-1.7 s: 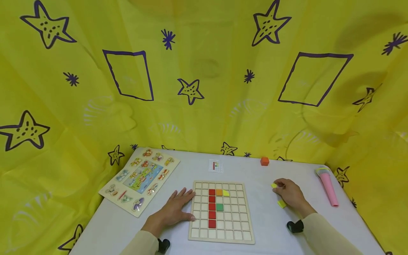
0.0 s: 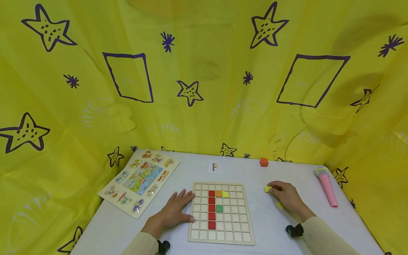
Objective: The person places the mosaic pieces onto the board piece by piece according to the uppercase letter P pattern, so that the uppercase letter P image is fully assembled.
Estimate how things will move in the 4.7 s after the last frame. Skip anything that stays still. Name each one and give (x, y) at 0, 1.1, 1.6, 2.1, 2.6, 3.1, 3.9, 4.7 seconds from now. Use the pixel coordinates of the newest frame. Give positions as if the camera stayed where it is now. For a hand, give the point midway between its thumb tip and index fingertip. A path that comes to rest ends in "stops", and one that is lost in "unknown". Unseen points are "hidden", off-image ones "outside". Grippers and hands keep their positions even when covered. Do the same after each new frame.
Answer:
yellow quarter-circle mosaic piece: (268, 189) (244, 190) (230, 204) (227, 208) stops
right hand: (272, 189) (248, 190) (233, 203) (230, 208) (229, 209) (229, 210) (248, 200) (283, 204)

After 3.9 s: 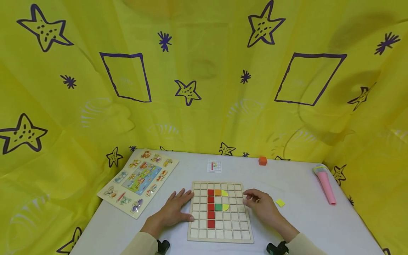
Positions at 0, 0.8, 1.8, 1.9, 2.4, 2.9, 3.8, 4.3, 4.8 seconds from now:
yellow square mosaic piece: (280, 203) (280, 202) (279, 202) (278, 203) (276, 203) (275, 198) (248, 191) (231, 192) (227, 198)
right hand: (247, 199) (282, 202) (283, 203) (282, 203) (283, 204) (280, 200) (253, 192) (236, 193) (231, 199)

